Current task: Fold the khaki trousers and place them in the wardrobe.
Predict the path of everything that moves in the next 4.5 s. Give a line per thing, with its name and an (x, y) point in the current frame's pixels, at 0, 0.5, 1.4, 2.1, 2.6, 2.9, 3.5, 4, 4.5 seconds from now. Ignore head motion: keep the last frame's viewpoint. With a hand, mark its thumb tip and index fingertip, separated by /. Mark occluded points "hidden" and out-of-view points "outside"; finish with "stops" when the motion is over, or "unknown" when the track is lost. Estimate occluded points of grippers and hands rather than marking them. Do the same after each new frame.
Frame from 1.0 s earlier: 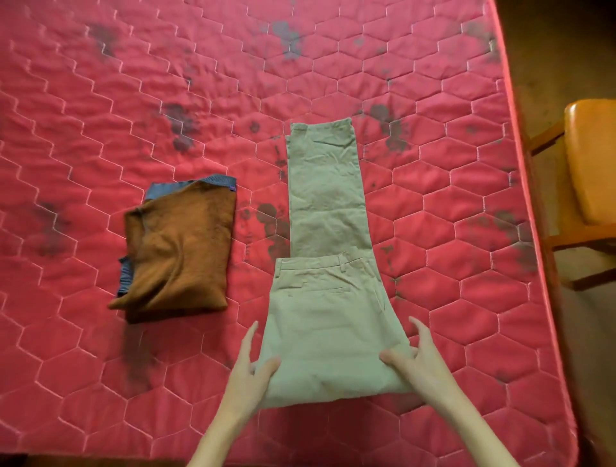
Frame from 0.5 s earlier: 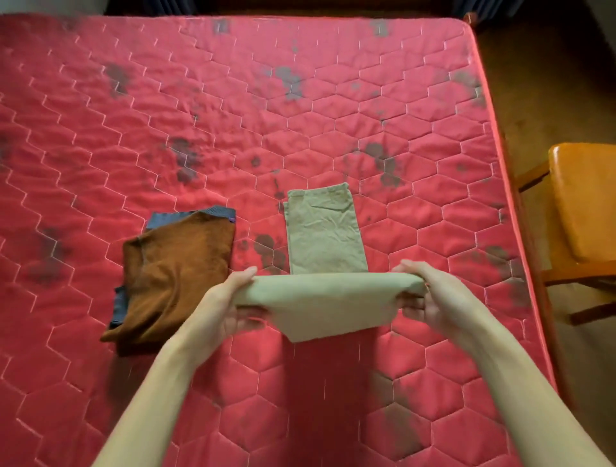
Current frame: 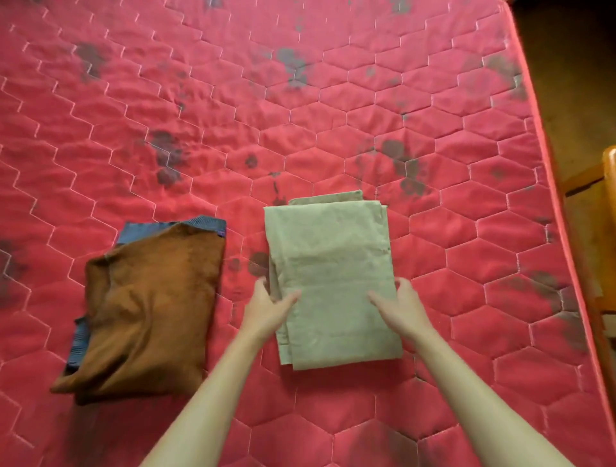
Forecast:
khaki trousers: (333, 281) (332, 290) (141, 304) (141, 317) outside hidden hidden hidden hidden
stack of folded brown and blue clothes: (149, 308) (149, 308) (149, 308) (44, 294) hidden hidden hidden hidden hidden
left hand: (302, 292)/(268, 281) (291, 309)/(276, 325) (68, 343)/(48, 311) (68, 327)/(96, 339) unknown
right hand: (367, 296)/(388, 287) (349, 324)/(348, 312) (139, 329)/(166, 313) (130, 301)/(149, 296) unknown

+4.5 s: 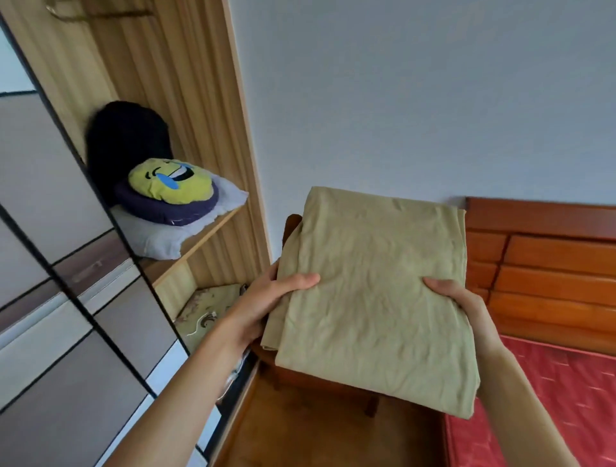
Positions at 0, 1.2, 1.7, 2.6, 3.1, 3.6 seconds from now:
khaki trousers: (377, 297) (180, 178) (143, 181) (78, 264) stops
stack of folded brown and blue clothes: (292, 227) hidden (69, 185) (128, 283) stops
left hand: (317, 282)/(311, 262) (148, 178)/(124, 180) (114, 177)/(65, 187) (87, 249)/(56, 247) (83, 251)/(45, 260) (78, 260)/(45, 267)
right hand: (428, 281)/(406, 286) (197, 160)/(189, 163) (156, 161)/(151, 165) (75, 246)/(75, 248) (85, 245)/(68, 249) (95, 257)/(78, 252)

